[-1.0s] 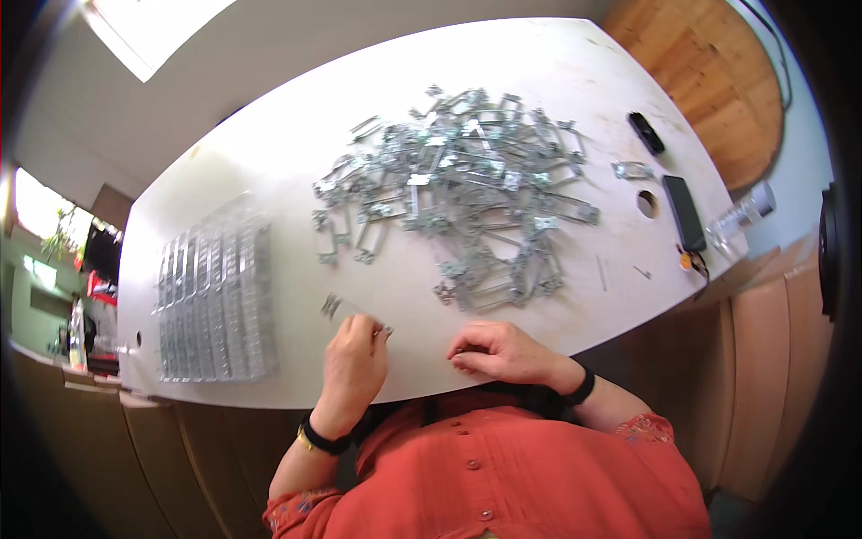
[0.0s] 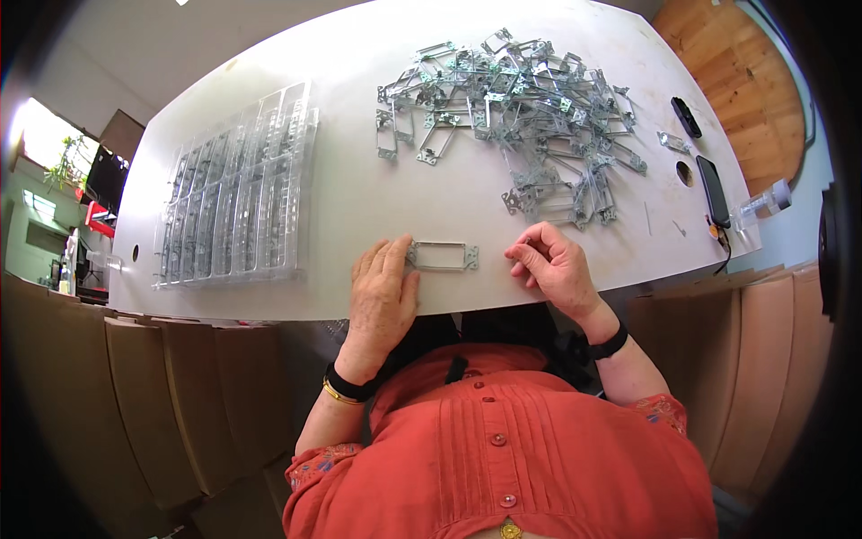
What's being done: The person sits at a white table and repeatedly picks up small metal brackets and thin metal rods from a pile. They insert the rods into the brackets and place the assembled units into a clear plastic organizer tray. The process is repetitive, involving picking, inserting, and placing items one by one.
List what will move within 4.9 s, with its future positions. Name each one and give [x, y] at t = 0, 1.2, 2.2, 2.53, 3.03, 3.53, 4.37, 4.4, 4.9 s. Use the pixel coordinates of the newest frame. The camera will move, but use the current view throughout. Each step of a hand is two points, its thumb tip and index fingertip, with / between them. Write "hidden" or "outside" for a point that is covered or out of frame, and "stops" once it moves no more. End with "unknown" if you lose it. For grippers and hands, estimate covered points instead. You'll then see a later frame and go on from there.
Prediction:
rectangular metal bracket: [443, 256] [445, 292] [443, 262] stops
left hand: [411, 275]/[405, 235] [431, 321]/[428, 306] [433, 276]/[419, 250] stops
right hand: [515, 247]/[516, 249] [499, 256]/[493, 244] [496, 243]/[498, 238] [490, 237]/[491, 230] stops

